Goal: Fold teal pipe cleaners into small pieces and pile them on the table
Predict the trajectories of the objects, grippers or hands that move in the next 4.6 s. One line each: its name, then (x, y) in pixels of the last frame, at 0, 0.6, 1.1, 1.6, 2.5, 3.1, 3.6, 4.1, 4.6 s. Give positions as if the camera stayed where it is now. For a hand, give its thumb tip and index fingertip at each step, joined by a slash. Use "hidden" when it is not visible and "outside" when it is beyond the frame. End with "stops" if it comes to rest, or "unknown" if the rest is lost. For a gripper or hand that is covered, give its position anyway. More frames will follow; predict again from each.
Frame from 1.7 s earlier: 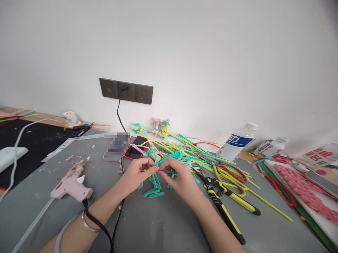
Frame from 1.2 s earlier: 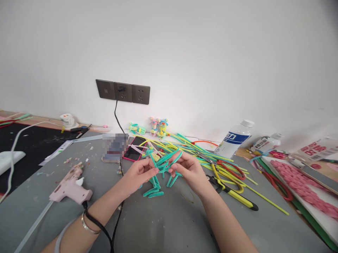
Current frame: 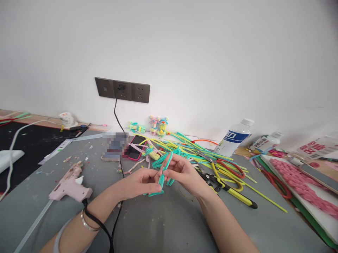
teal pipe cleaner piece: (163, 173) (164, 164) (165, 164) (164, 163) (162, 166) (157, 166) (156, 164) (156, 164) (164, 161)
left hand: (165, 188)/(153, 190) (158, 169)/(160, 167) (156, 169)/(159, 170) (155, 168)/(157, 174) (157, 171)/(159, 168) (157, 161)/(158, 162) (156, 161)/(155, 162) (155, 161)/(156, 164) (159, 164)/(159, 166)
right hand: (161, 172)/(164, 170) (164, 161)/(169, 162) (165, 161)/(168, 163) (165, 158)/(165, 162) (162, 163)/(166, 166) (156, 171)/(160, 174) (161, 168)/(162, 173) (162, 167)/(161, 172) (169, 155)/(169, 159)

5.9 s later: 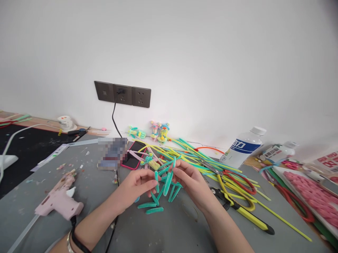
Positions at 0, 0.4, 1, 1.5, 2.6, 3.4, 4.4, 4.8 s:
teal pipe cleaner piece: (170, 179) (166, 184) (165, 184) (165, 185) (165, 185) (161, 184) (160, 199) (159, 199)
folded teal pipe cleaner piece: (157, 182) (160, 189) (161, 191) (161, 191) (162, 191) hidden hidden hidden
left hand: (161, 180)/(158, 185) (162, 186)/(160, 194) (164, 187)/(161, 195) (165, 188)/(161, 193) (165, 189)/(161, 194) (163, 183)/(158, 191) (165, 198)/(168, 205) (165, 197)/(168, 206)
right hand: (172, 166)/(173, 173) (167, 171)/(168, 177) (165, 172)/(167, 178) (165, 173)/(167, 179) (165, 172)/(167, 178) (164, 174)/(167, 179) (159, 189)/(164, 192) (158, 189)/(163, 192)

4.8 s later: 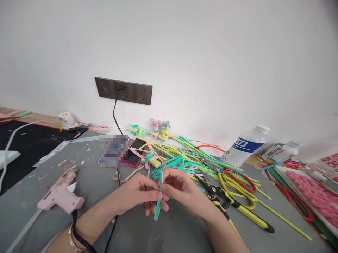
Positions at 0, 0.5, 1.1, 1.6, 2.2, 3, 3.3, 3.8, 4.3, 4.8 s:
teal pipe cleaner piece: (160, 196) (158, 189) (157, 182) (153, 176) (156, 173) (158, 176) stops
left hand: (165, 194)/(168, 203) (163, 183)/(164, 195) (158, 173)/(163, 181) (153, 167)/(154, 170) (155, 169)/(151, 172) (155, 175)/(154, 180) (153, 174)/(154, 179) (155, 175)/(155, 178) stops
right hand: (158, 186)/(164, 189) (163, 180)/(165, 183) (163, 183)/(159, 188) (162, 181)/(155, 187) (162, 175)/(162, 178) (161, 175)/(161, 180) (164, 174)/(160, 177) (164, 175)/(164, 181) (161, 185)/(161, 172) (165, 174)/(160, 180)

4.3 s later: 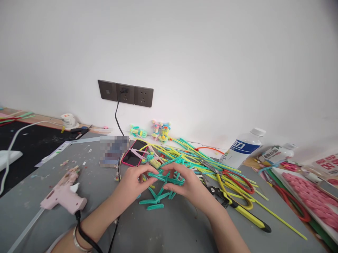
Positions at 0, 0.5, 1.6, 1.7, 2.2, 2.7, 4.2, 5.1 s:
teal pipe cleaner piece: (160, 178) (158, 177) (159, 177) (160, 177) (160, 187) (158, 176) (161, 180) (157, 188)
left hand: (156, 178)/(157, 177) (155, 178)/(157, 179) (155, 178)/(155, 181) (157, 179)/(156, 181) (164, 188)/(160, 189) (162, 180)/(155, 182) (160, 185)/(160, 189) (150, 186)/(158, 189)
right hand: (162, 186)/(162, 173) (165, 174)/(161, 180) (162, 174)/(162, 179) (162, 173)/(163, 177) (163, 179)/(161, 185) (162, 177)/(162, 177) (161, 181)/(164, 186) (173, 173)/(173, 178)

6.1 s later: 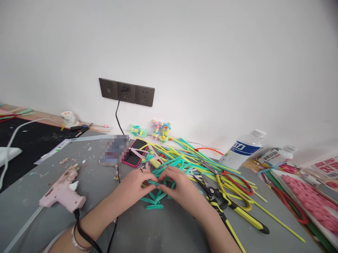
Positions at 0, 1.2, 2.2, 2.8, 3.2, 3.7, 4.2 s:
left hand: (152, 185)/(159, 186) (161, 175)/(153, 180) (157, 182)/(158, 183) (156, 177)/(155, 182) (156, 179)/(156, 182) (151, 173)/(151, 178) (152, 171)/(153, 173)
right hand: (159, 186)/(161, 186) (161, 176)/(162, 183) (159, 177)/(162, 188) (160, 177)/(158, 183) (160, 178)/(160, 183) (169, 168)/(165, 171) (171, 167)/(168, 171)

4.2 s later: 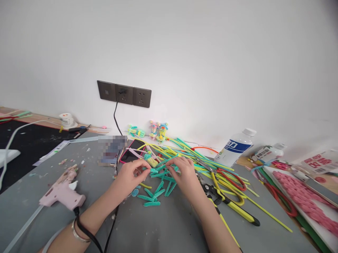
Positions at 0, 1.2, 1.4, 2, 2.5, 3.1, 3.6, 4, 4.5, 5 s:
teal pipe cleaner piece: hidden hidden hidden hidden hidden hidden hidden hidden (155, 172) (155, 181)
left hand: (149, 170)/(150, 172) (153, 175)/(154, 175) (153, 174)/(154, 174) (153, 174)/(155, 176) (151, 172)/(153, 176) (150, 172)/(153, 174) (151, 172)/(154, 176) (151, 173)/(154, 179) (151, 175)/(150, 179) (154, 173)/(150, 185)
right hand: (168, 166)/(165, 169) (161, 172)/(162, 177) (160, 175)/(163, 180) (160, 176)/(163, 181) (161, 173)/(162, 178) (162, 171)/(163, 179) (159, 174)/(162, 182) (159, 176)/(165, 182) (165, 171)/(165, 176) (160, 174)/(156, 178)

